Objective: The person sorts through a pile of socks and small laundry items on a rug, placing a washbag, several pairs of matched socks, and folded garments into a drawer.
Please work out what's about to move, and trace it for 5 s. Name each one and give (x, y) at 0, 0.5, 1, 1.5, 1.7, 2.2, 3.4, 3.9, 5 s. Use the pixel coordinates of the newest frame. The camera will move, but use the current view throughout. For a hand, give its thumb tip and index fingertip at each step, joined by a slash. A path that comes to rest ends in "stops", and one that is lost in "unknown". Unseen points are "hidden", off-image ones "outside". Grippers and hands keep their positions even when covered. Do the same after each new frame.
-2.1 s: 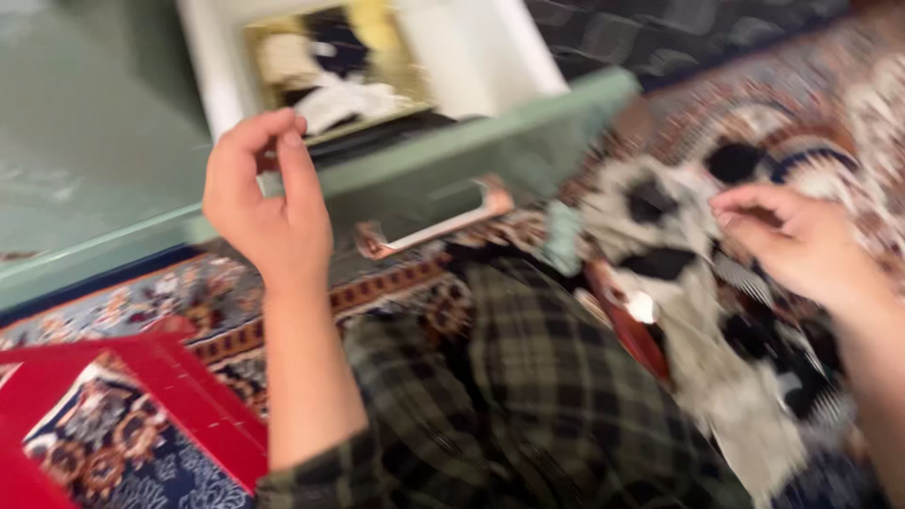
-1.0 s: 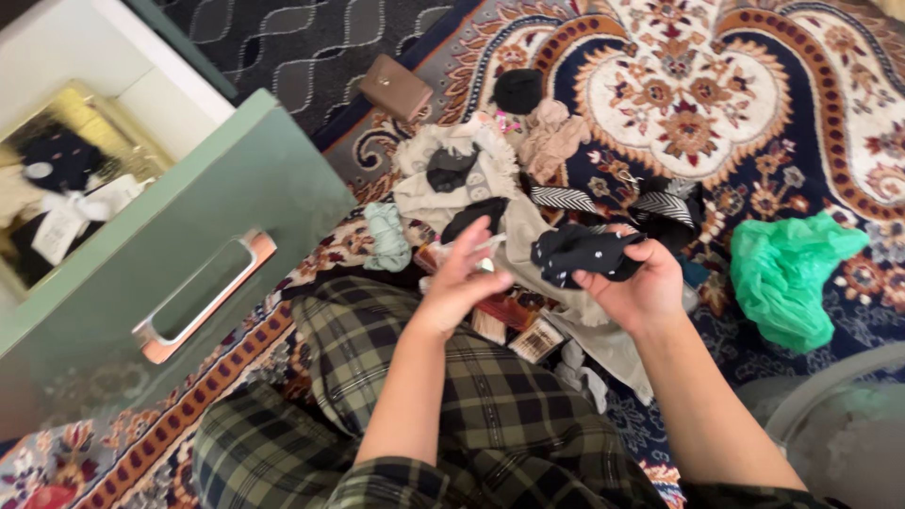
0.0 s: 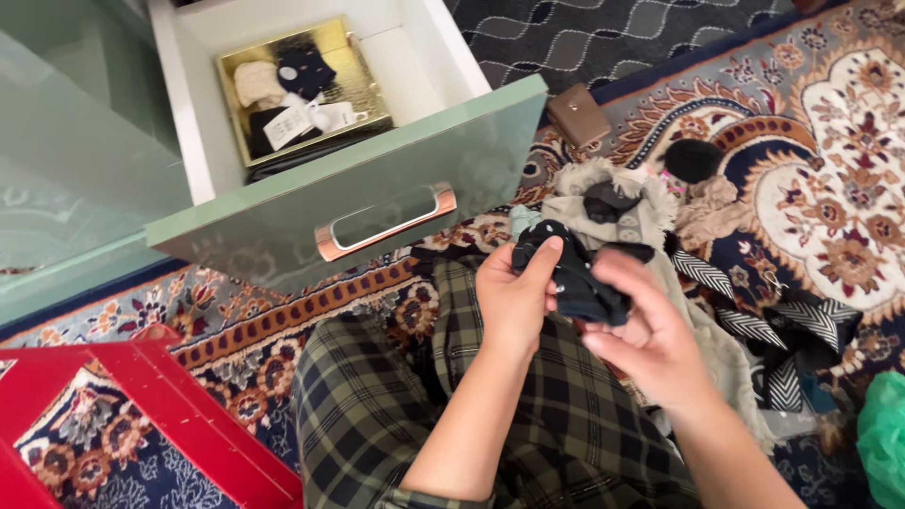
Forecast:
navy polka-dot socks: (568, 271) (596, 296) (568, 228) (344, 36) (326, 52) (351, 70) stops
plain black socks: hidden hidden hidden hidden hidden hidden (817, 321) (815, 294) (777, 254)
left hand: (554, 240)/(544, 266) (566, 278)/(556, 259) (496, 271)/(484, 259) (297, 149)/(286, 154) (307, 144)/(288, 156) (306, 147)/(292, 149) (596, 271)/(603, 265) (602, 278)/(605, 270) (661, 264)/(658, 240)
right hand: (600, 332)/(606, 276) (634, 287)/(603, 290) (555, 229)/(553, 167) (321, 36)/outside (312, 57)/(320, 23) (346, 29)/(355, 5) (763, 351)/(776, 344) (775, 311)/(804, 313) (772, 257)/(779, 249)

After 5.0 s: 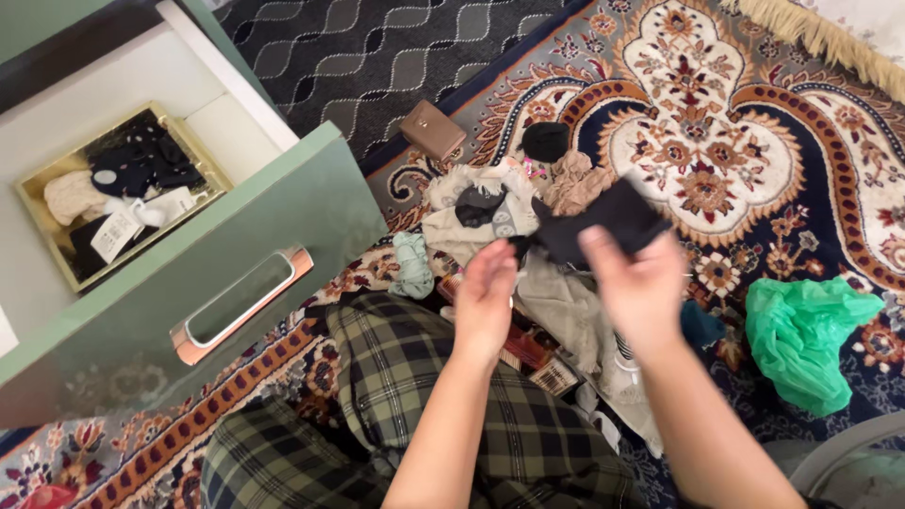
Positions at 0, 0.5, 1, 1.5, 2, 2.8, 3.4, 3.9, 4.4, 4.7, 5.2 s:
plain black socks: (594, 229) (504, 248) (501, 280) (509, 272) (501, 271) (174, 208) (193, 199) (206, 197) (196, 175) stops
thin black ankle socks: (506, 254) (506, 254) (506, 254) (506, 254) (506, 254) (506, 254) (506, 254) (506, 254) (506, 254) (506, 254) (541, 279)
left hand: (511, 264)/(505, 240) (472, 247)/(476, 229) (475, 251)/(487, 227) (528, 276)/(512, 235) (494, 247)/(495, 239) outside (81, 274)/(60, 273) (92, 260)/(60, 265) (106, 272)/(89, 283) (9, 244)/(31, 246) (517, 279)/(507, 256)
right hand: (590, 234)/(594, 223) (526, 255)/(565, 212) (499, 276)/(489, 273) (526, 252)/(509, 247) (506, 246)/(527, 215) (204, 209)/(170, 177) (201, 193)/(178, 191) (204, 189)/(200, 188) (204, 120)/(202, 111) (515, 199)/(511, 192) (563, 257)/(555, 254)

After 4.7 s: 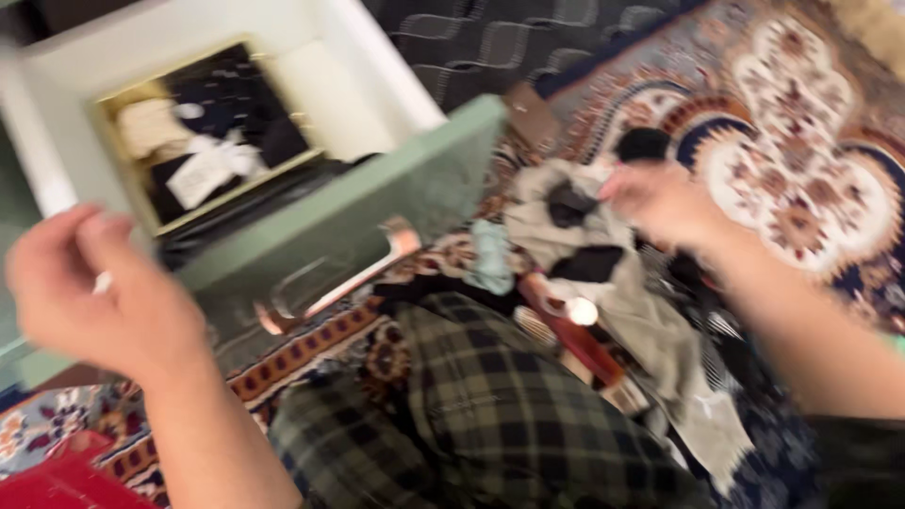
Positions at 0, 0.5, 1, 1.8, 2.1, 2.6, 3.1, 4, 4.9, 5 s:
thin black ankle socks: (585, 264) (619, 294) (607, 297) (607, 330) (602, 352) (613, 342) (555, 288) (465, 256) (565, 295) (570, 293)
small round copper-lidded container: (581, 310) hidden hidden hidden hidden hidden hidden (607, 323) (545, 203) (545, 203)
left hand: (106, 215)/(126, 218) (620, 299)/(607, 271) (551, 249)/(568, 252) (621, 330)/(601, 263) (607, 334)/(619, 301) (618, 336)/(636, 327) (583, 312)/(597, 253) (456, 273)/(466, 281) (556, 284)/(544, 263) (538, 273)/(536, 260)
right hand: (619, 209)/(610, 199) (665, 279)/(655, 274) (665, 285)/(659, 266) (659, 331)/(656, 323) (648, 332)/(640, 326) (673, 288)/(667, 287) (559, 326)/(546, 323) (601, 330)/(610, 313) (660, 334)/(654, 313) (666, 329)/(661, 306)

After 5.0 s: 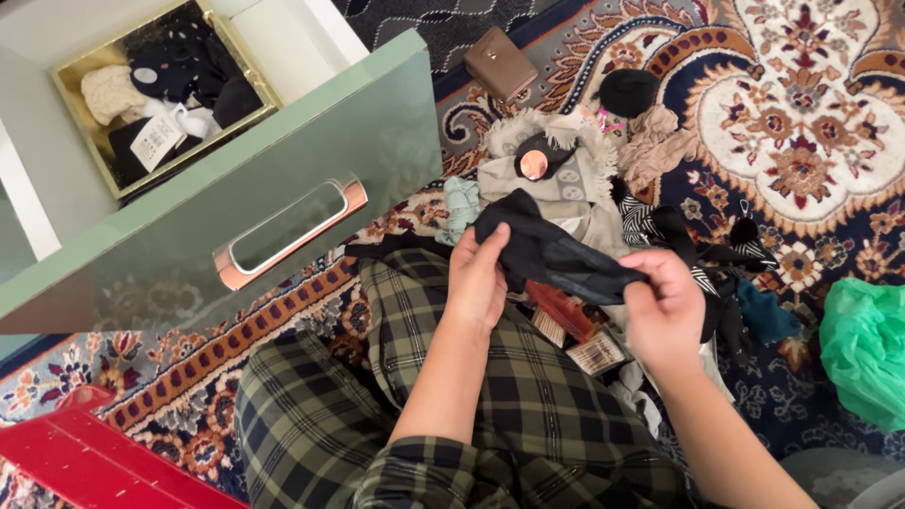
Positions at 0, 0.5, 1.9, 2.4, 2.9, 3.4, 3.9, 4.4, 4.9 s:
thin black ankle socks: (549, 254) (554, 235) (506, 364) (495, 348) (437, 317) (468, 337) (456, 334) (455, 331) (470, 382)
left hand: (503, 229)/(503, 217) (490, 233)/(547, 224) (463, 368)/(472, 395) (461, 362)/(468, 388) (467, 357)/(479, 377) (455, 348)/(467, 362) (488, 389)/(449, 362) (459, 368)/(452, 359) (475, 405)/(449, 362)
right hand: (631, 286)/(625, 263) (549, 263)/(561, 221) (502, 340)/(503, 292) (492, 305)/(495, 307) (451, 305)/(450, 303) (510, 364)/(504, 334) (497, 324)/(492, 311) (491, 347)/(488, 334) (487, 319)/(465, 315)

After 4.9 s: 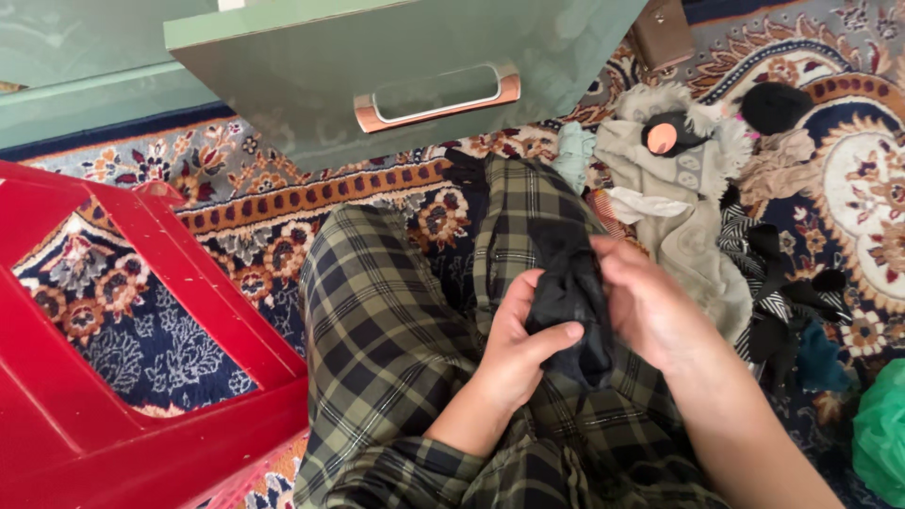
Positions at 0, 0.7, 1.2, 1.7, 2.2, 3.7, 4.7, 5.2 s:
thin black ankle socks: (573, 308) (629, 288) (632, 272) (649, 275) (616, 276) (585, 277) (511, 188) outside
left hand: (575, 328)/(561, 281) (546, 357)/(570, 299) (535, 308)/(536, 271) (605, 300)/(606, 251) (588, 303)/(575, 292) (545, 247)/(534, 279) (534, 188)/(499, 135) outside
right hand: (620, 255)/(587, 247) (676, 232)/(684, 219) (684, 232)/(713, 232) (683, 232)/(706, 219) (658, 241)/(664, 201) (646, 273)/(606, 251) (542, 220)/(534, 177) outside

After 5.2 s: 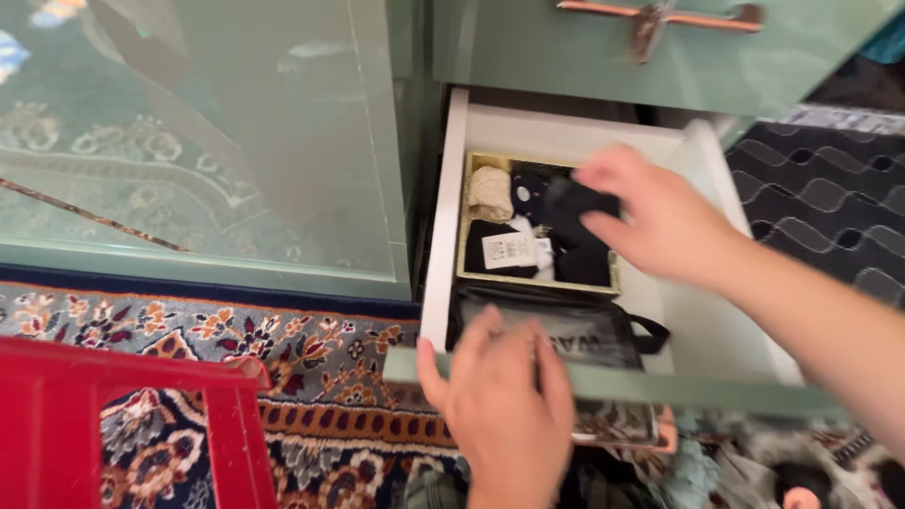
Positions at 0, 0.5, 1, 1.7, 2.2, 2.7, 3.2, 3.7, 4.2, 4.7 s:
thin black ankle socks: (577, 205) (483, 195) stops
mint green socks: (690, 474) (690, 474) (690, 474) (690, 474) (708, 480) (904, 480) (579, 196) (566, 224) stops
black sock: (612, 499) (612, 499) (612, 499) (612, 499) (612, 499) (612, 499) (612, 499) (612, 499) (609, 463) outside
left hand: (542, 337)/(536, 324) (546, 323)/(534, 314) (540, 321)/(527, 311) (715, 475)/(724, 459) (680, 490)/(690, 426) outside/(819, 475) (549, 304)/(535, 291) (542, 302)/(527, 294) outside outside
right hand: (594, 225)/(593, 179) (483, 190)/(481, 182) (483, 184)/(478, 182) outside outside outside (574, 210)/(600, 161) (573, 206)/(590, 153) outside/(664, 477) outside

